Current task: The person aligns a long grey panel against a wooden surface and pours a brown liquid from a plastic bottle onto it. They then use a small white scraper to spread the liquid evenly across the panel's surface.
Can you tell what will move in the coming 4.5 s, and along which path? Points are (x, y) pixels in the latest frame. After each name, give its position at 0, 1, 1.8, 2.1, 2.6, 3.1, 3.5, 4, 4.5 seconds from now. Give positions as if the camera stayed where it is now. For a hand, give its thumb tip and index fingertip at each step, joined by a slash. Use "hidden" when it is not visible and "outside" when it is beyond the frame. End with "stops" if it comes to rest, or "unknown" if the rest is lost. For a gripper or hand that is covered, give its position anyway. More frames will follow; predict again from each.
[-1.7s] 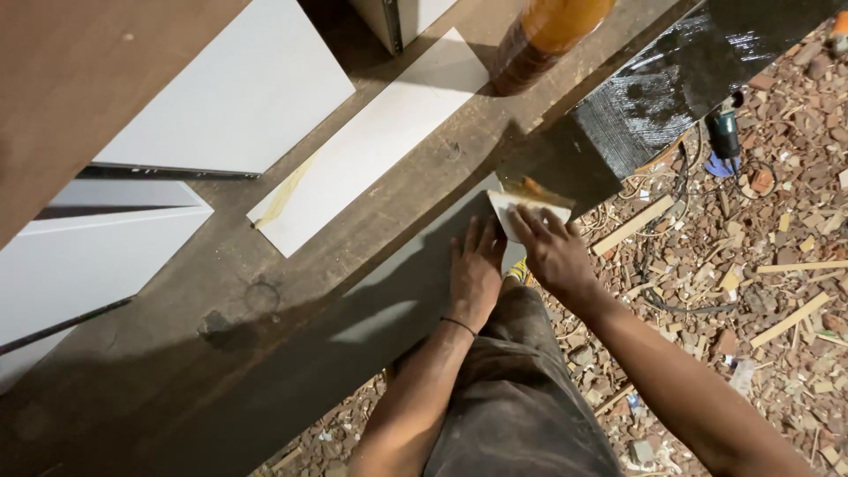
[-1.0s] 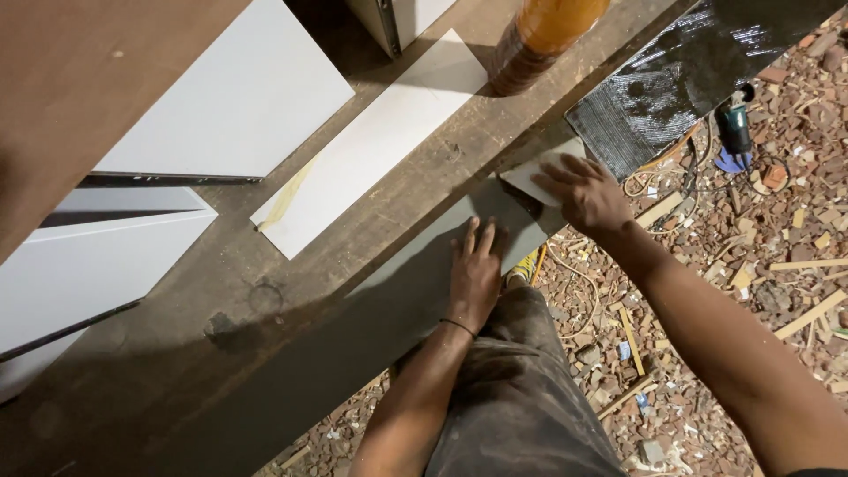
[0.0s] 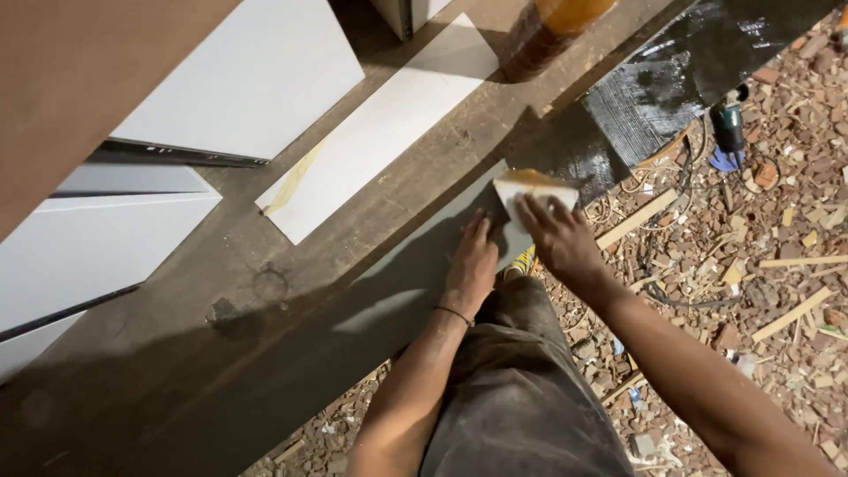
small white scraper: (533, 200) (511, 196) (516, 256) (492, 210) (505, 230) (552, 138) (564, 117) (480, 189) (435, 185)
left hand: (488, 253)/(492, 230) (487, 289)/(477, 257) (455, 279)/(447, 259) (464, 289)/(452, 265) (468, 288)/(458, 261) (471, 295)/(462, 270) (474, 297)/(464, 266) (474, 293)/(458, 256) (476, 285)/(462, 254)
right hand: (543, 226)/(529, 190) (515, 227)/(503, 195) (539, 249)/(504, 244) (516, 220)/(486, 212) (529, 236)/(499, 221) (570, 148)/(555, 140) (557, 139)/(555, 130) (505, 193)/(490, 179) (453, 205)/(455, 182)

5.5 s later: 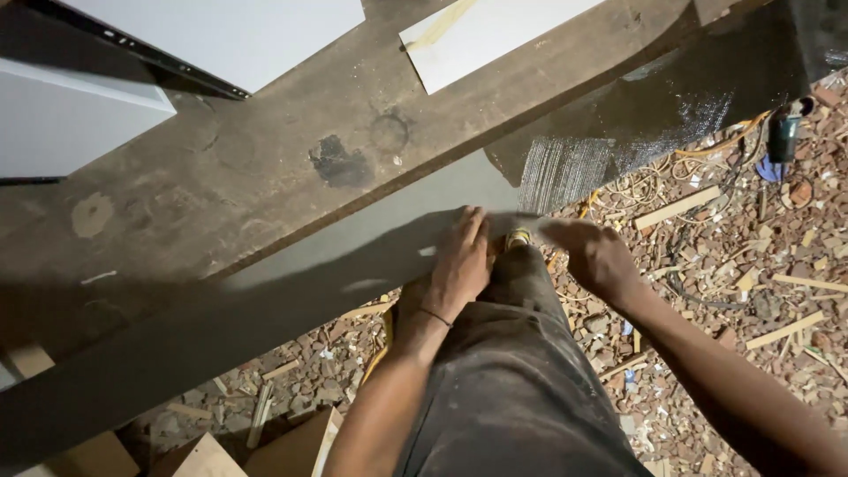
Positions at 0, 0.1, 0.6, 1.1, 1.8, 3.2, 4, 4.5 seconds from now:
small white scraper: (541, 229) (545, 193) (544, 167) (562, 154) (477, 168) (490, 194) (546, 115) (550, 122)
left hand: (491, 255)/(485, 221) (487, 261)/(478, 227) (480, 270)/(469, 232) (468, 266)/(452, 232) (463, 271)/(451, 236) (437, 255)/(418, 223) (442, 245)/(432, 213) (445, 248)/(432, 217)
right hand: (563, 245)/(540, 239) (570, 217)/(545, 214) (550, 190)/(529, 169) (580, 180)/(559, 170) (486, 198)/(495, 162) (523, 195)/(492, 171) (556, 138)/(540, 124) (534, 148)/(542, 121)

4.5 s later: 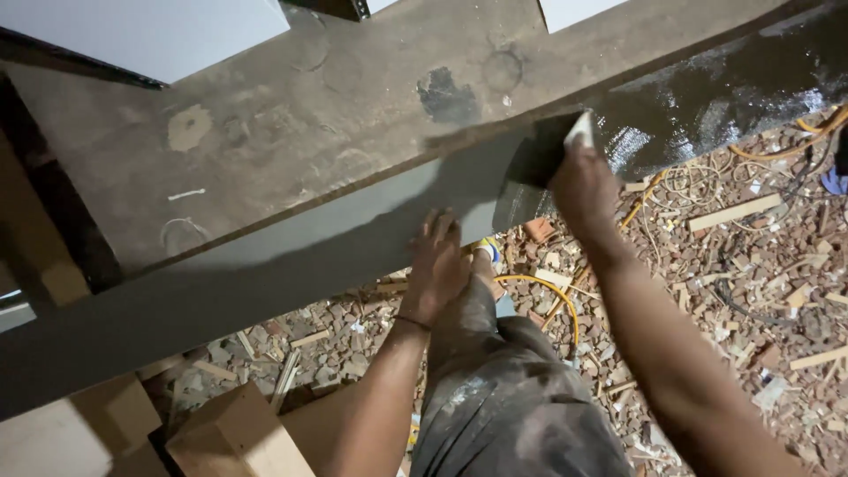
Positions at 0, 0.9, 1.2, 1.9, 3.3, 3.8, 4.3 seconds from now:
small white scraper: (580, 135) (492, 148) (435, 158) (497, 221) (532, 160) (551, 170) (569, 203)
left hand: (468, 254)/(456, 222) (458, 244)/(454, 212) (439, 260)/(417, 233) (441, 258)/(418, 232) (416, 247)/(415, 230) (416, 266)/(409, 242) (399, 269)/(385, 249)
right hand: (563, 159)/(572, 134) (490, 182)/(495, 145) (462, 186)/(445, 161) (517, 228)/(487, 219) (539, 185)/(521, 174) (562, 187)/(540, 168) (578, 229)/(562, 196)

